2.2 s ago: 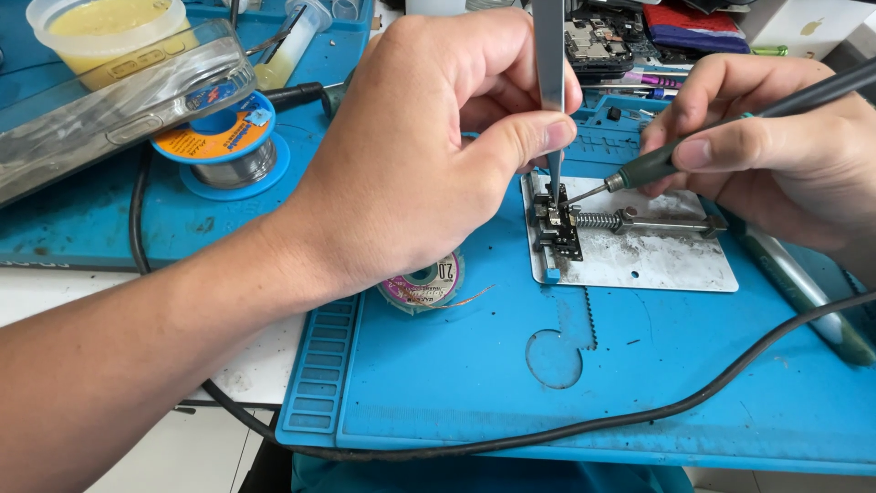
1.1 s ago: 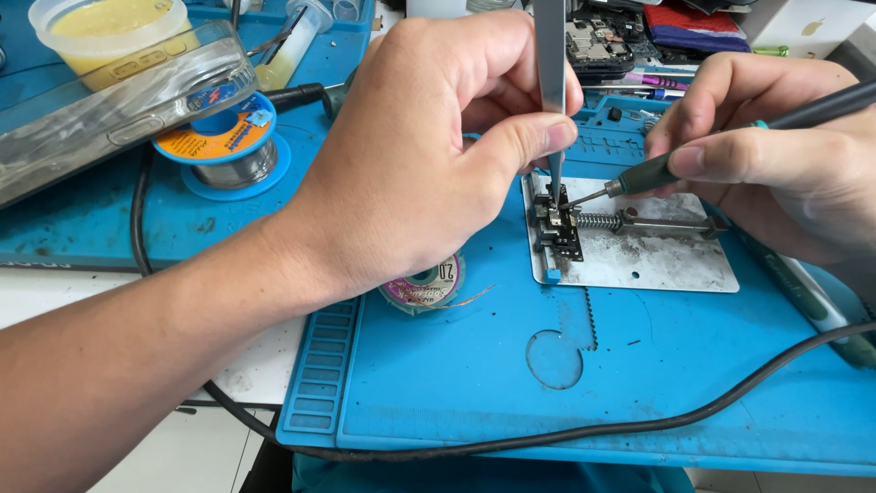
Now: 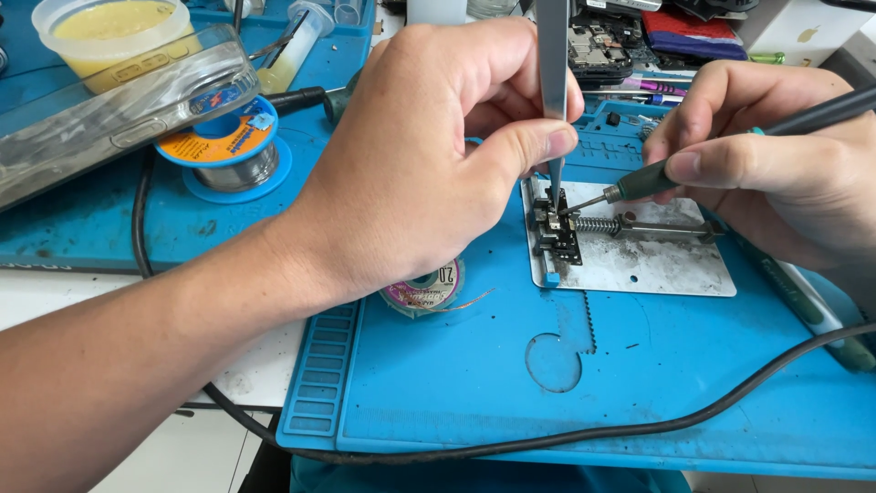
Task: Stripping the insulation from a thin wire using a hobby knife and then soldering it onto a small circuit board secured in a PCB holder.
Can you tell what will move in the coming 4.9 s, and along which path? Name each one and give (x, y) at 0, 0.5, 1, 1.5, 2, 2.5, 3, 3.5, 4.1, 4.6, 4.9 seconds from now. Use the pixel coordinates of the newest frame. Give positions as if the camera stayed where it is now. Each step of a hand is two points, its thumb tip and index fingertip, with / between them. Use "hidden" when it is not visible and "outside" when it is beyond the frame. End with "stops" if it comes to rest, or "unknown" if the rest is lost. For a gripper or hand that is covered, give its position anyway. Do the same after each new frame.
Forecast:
silver metal tweezers: (554, 90) (556, 89) (548, 82) (547, 74) (468, 16) (478, 150) (475, 124) (495, 135) (489, 153) (484, 158) (483, 159)
green and black corded soldering iron: (754, 136) (768, 119) (767, 131) (774, 145) (791, 137) (782, 133) (846, 189) (816, 265) (804, 298) (771, 295) (771, 295)
left hand: (574, 126)/(573, 129) (575, 126)/(574, 126) (569, 116)/(568, 115) (572, 104)/(570, 114) (507, 27)/(431, 91) (482, 185)/(430, 194) (511, 135)/(507, 166) (515, 149)/(501, 190) (531, 199)/(502, 210) (527, 201)/(501, 220) (526, 203)/(500, 223)
right hand: (675, 170)/(685, 151) (698, 136)/(706, 128) (702, 151)/(705, 139) (695, 189)/(705, 157) (713, 182)/(723, 144) (705, 176)/(717, 141) (761, 230)/(763, 179) (723, 280)/(752, 230) (697, 290)/(742, 238) (675, 296)/(715, 246) (673, 298)/(717, 248)

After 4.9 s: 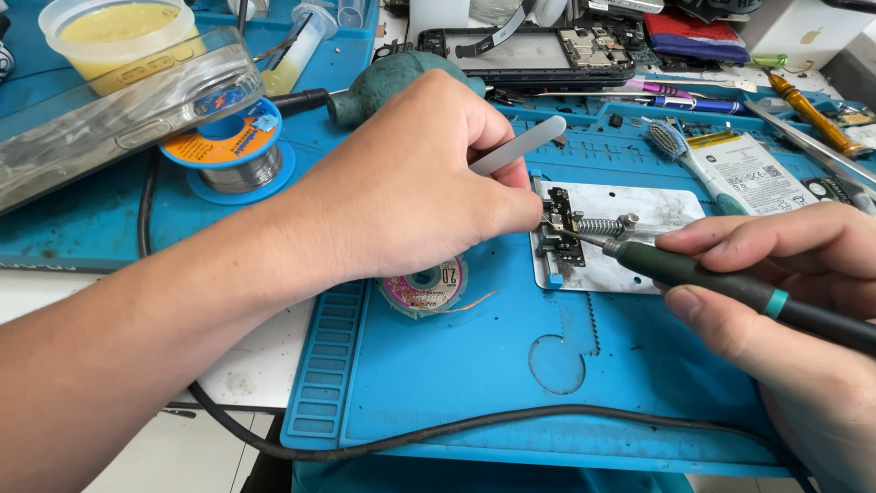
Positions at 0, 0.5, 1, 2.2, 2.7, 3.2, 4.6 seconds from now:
silver metal tweezers: (485, 164) (484, 166) (487, 170) (482, 161) (478, 157) (481, 164) (485, 184)
green and black corded soldering iron: (776, 303) (772, 302) (773, 304) (781, 308) (815, 259) (848, 104) (717, 128)
left hand: (527, 209)/(502, 229) (522, 213)/(501, 228) (525, 216)/(497, 230) (523, 205)/(501, 224) (531, 195)/(501, 216) (525, 196)/(498, 223) (520, 211)/(481, 231)
right hand: (676, 304)/(721, 255) (676, 308)/(721, 255) (674, 306)/(719, 256) (678, 309)/(723, 263) (768, 255)/(785, 234) (772, 159)/(770, 101) (678, 171)/(665, 139)

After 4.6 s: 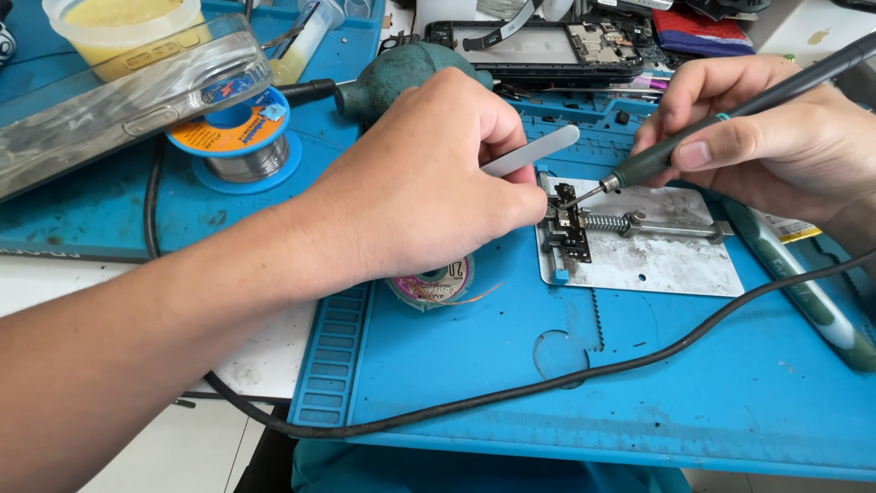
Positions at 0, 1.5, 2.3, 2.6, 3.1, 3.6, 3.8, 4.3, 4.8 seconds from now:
silver metal tweezers: (493, 170) (496, 174) (495, 171) (495, 171) (495, 170) (497, 172) (491, 151) (474, 129) (492, 69)
green and black corded soldering iron: (723, 120) (721, 121) (721, 120) (720, 120) (725, 114) (734, 113) (752, 109) (799, 89) (823, 72)
left hand: (527, 198)/(488, 217) (525, 206)/(503, 224) (529, 200)/(497, 222) (527, 201)/(492, 219) (531, 192)/(481, 214) (525, 202)/(494, 221) (523, 193)/(507, 213) (525, 173)/(514, 170) (491, 83)/(525, 101)
right hand: (683, 163)/(670, 130) (680, 159)/(669, 130) (680, 157)/(670, 131) (680, 157)/(670, 131) (684, 150)/(674, 128) (689, 147)/(684, 126) (706, 140)/(696, 121) (759, 84)/(743, 77) (826, 9)/(728, 70)

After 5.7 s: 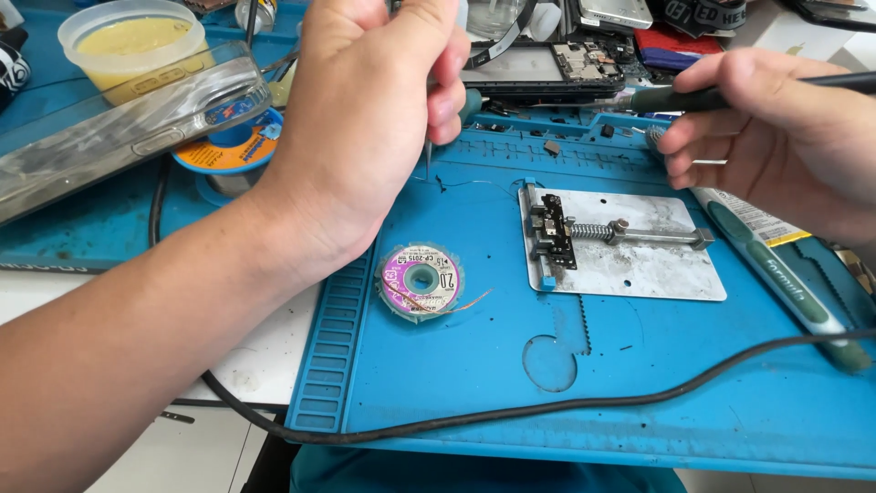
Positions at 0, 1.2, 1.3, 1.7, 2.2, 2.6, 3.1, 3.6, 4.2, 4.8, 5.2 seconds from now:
silver metal tweezers: (430, 75) (514, 80) (510, 83) (526, 97) (530, 101) (530, 103) (531, 100) (535, 100) stops
green and black corded soldering iron: (760, 90) (766, 128) (756, 138) (764, 137) (747, 159) (753, 157) (746, 162) stops
left hand: outside/(426, 62) (531, 99)/(533, 76) (530, 98)/(528, 72) (543, 116)/(546, 89) (536, 125)/(551, 99) (541, 126)/(552, 101) (537, 121)/(556, 99) (543, 122)/(554, 106) (541, 126)/(554, 107) (543, 131)/(557, 111) (546, 130)/(559, 113)
right hand: (733, 62)/(677, 84) (717, 152)/(678, 118) (702, 176)/(665, 148) (708, 187)/(675, 157) (687, 204)/(665, 176) (691, 209)/(670, 179) (685, 208)/(663, 178) (680, 205)/(655, 178) (679, 205)/(654, 180) (684, 205)/(657, 176) (685, 206)/(660, 177)

